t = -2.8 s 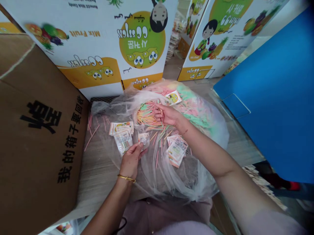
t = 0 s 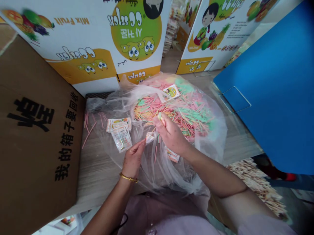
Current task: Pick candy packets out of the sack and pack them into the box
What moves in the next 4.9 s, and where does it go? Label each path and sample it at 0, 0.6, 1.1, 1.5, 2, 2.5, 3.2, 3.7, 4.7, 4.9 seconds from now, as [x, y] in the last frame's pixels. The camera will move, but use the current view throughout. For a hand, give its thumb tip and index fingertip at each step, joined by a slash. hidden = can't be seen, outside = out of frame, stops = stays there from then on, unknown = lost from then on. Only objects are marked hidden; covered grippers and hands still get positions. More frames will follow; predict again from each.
small white candy packet: [151, 137] [151, 138] [150, 138] [150, 138] [150, 141] [147, 141] [140, 142] [123, 141] stops
small white candy packet: [173, 155] [173, 155] [173, 155] [173, 155] [173, 155] [173, 155] [173, 155] [173, 155] [180, 144] [167, 154]
bunch of colorful candy sticks: [160, 119] [163, 122] [156, 127] [154, 129] hidden hidden hidden hidden hidden hidden
left hand: [147, 141]/[147, 139] [146, 141]/[148, 140] [145, 141]/[147, 140] [146, 141]/[148, 140] [146, 141]/[149, 140] [145, 144]/[146, 143] [141, 149]/[140, 141] [135, 166]/[135, 155] [155, 160]/[154, 144] [160, 162]/[161, 155]
right hand: [154, 120]/[158, 127] [167, 110]/[161, 125] [154, 119]/[150, 129] [151, 117]/[141, 127] [146, 124]/[140, 132] [153, 112]/[150, 104] [138, 137]/[137, 137] [134, 125]/[135, 127] [183, 143]/[181, 146] [163, 144]/[162, 147]

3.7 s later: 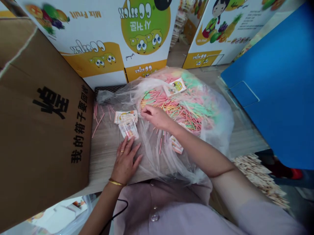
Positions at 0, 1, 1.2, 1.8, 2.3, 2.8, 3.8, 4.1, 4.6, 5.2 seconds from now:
small white candy packet: [177, 144] [182, 133] [170, 142] [142, 137] [142, 137] [142, 137] [145, 128] [146, 127] [148, 125] [145, 126]
bunch of colorful candy sticks: hidden hidden hidden hidden hidden hidden hidden hidden [164, 103] [159, 110]
left hand: [141, 155]/[141, 145] [161, 148]/[160, 134] [165, 150]/[166, 145] [143, 137]/[142, 134] [142, 137]/[142, 134] [142, 137]/[143, 135] [144, 127]/[144, 129] [145, 128]/[146, 128] [149, 127]/[148, 129] [145, 127]/[146, 128]
right hand: [141, 115]/[141, 118] [187, 133]/[185, 136] [169, 133]/[167, 136] [160, 138]/[160, 137] [153, 128]/[152, 127] [159, 109]/[158, 107] [160, 102]/[158, 98] [153, 116]/[155, 113] [163, 99]/[159, 102] [156, 112]/[158, 113]

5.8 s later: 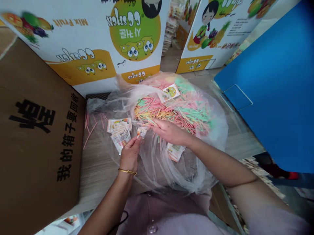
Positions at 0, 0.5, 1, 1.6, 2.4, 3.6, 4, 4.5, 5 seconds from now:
small white candy packet: [142, 133] [148, 133] [151, 136] [150, 138] [151, 140] [123, 142] [124, 139] [122, 143] [122, 143]
small white candy packet: [175, 151] [175, 151] [175, 151] [175, 151] [175, 151] [175, 151] [180, 145] [166, 152] [147, 149]
bunch of colorful candy sticks: [152, 122] [152, 130] [159, 112] [160, 123] hidden hidden hidden hidden hidden
left hand: [142, 137]/[141, 137] [144, 140]/[144, 137] [146, 141]/[146, 137] [148, 141]/[150, 139] [150, 142]/[151, 137] [135, 164]/[137, 155] [136, 157]/[137, 150] [161, 152]/[160, 141] [149, 147]/[149, 145]
right hand: [151, 126]/[153, 129] [159, 132]/[154, 129] [154, 116]/[157, 124] [157, 116]/[153, 125] [146, 122]/[137, 128] [139, 125]/[139, 127] [185, 140]/[186, 140] [168, 140]/[166, 144] [155, 119]/[153, 116]

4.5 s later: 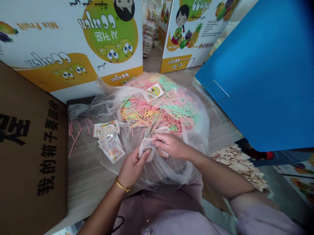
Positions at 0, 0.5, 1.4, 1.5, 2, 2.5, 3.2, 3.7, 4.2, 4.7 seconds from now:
small white candy packet: [148, 148] [135, 148] [131, 146] [130, 145] [131, 138] [129, 134] [136, 135] [134, 136] [137, 138] [135, 140]
bunch of colorful candy sticks: hidden hidden hidden [135, 114] [142, 105] [141, 121] [145, 112] [136, 125] hidden hidden
left hand: [148, 151]/[147, 140] [138, 147]/[138, 146] [131, 144]/[133, 143] [130, 143]/[132, 143] [130, 139]/[131, 138] [128, 137]/[129, 139] [131, 140]/[133, 139] [130, 140]/[133, 139] [136, 140]/[139, 137] [137, 142]/[137, 140]
right hand: [154, 138]/[153, 142] [143, 120]/[140, 117] [134, 119]/[134, 118] [134, 117]/[135, 116] [139, 106]/[137, 105] [136, 124]/[135, 118] [139, 103]/[143, 122] [129, 120]/[126, 135] [129, 124]/[124, 133] [130, 124]/[135, 129]

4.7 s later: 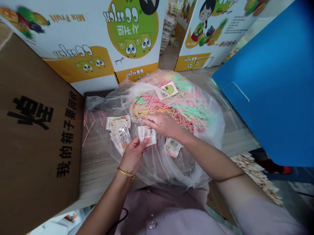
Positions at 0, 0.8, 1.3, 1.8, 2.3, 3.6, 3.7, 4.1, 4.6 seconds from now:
small white candy packet: [147, 136] [122, 142] [123, 139] [123, 141] stops
small white candy packet: [173, 147] [173, 147] [175, 142] [164, 142] [155, 148] [144, 138] [144, 138] [142, 137] [139, 132]
bunch of colorful candy sticks: hidden hidden hidden hidden hidden hidden hidden [141, 112] [153, 104]
left hand: [150, 139]/[149, 136] [132, 163]/[134, 154] [133, 156]/[135, 151] [157, 152]/[154, 136] [154, 147]/[156, 146] [144, 137]/[145, 136] [143, 137]/[145, 136] [141, 137]/[144, 137] [140, 134]/[140, 134]
right hand: [144, 120]/[148, 125] [122, 135]/[123, 134] [180, 133]/[182, 133] [172, 137]/[170, 140] [159, 125]/[156, 124] [149, 105]/[149, 101] [149, 104]/[149, 100] [141, 114]/[142, 112] [149, 105]/[149, 109]

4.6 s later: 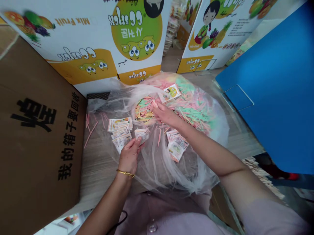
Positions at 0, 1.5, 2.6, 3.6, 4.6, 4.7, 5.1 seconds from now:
small white candy packet: [142, 135] [151, 136] [150, 138] [150, 139] [151, 141] [152, 141] [134, 137]
bunch of colorful candy sticks: [155, 106] [161, 119] [152, 132] hidden hidden hidden hidden
left hand: [143, 137]/[142, 137] [149, 140]/[151, 136] [147, 140]/[150, 137] [146, 140]/[148, 138] [147, 142]/[149, 139] [148, 142]/[149, 139] [130, 136]/[132, 134]
right hand: [151, 107]/[151, 112] [158, 111]/[155, 122] [149, 121]/[139, 129] [147, 121]/[142, 124] [149, 125]/[144, 128] [146, 131]/[144, 132] [152, 128]/[152, 130]

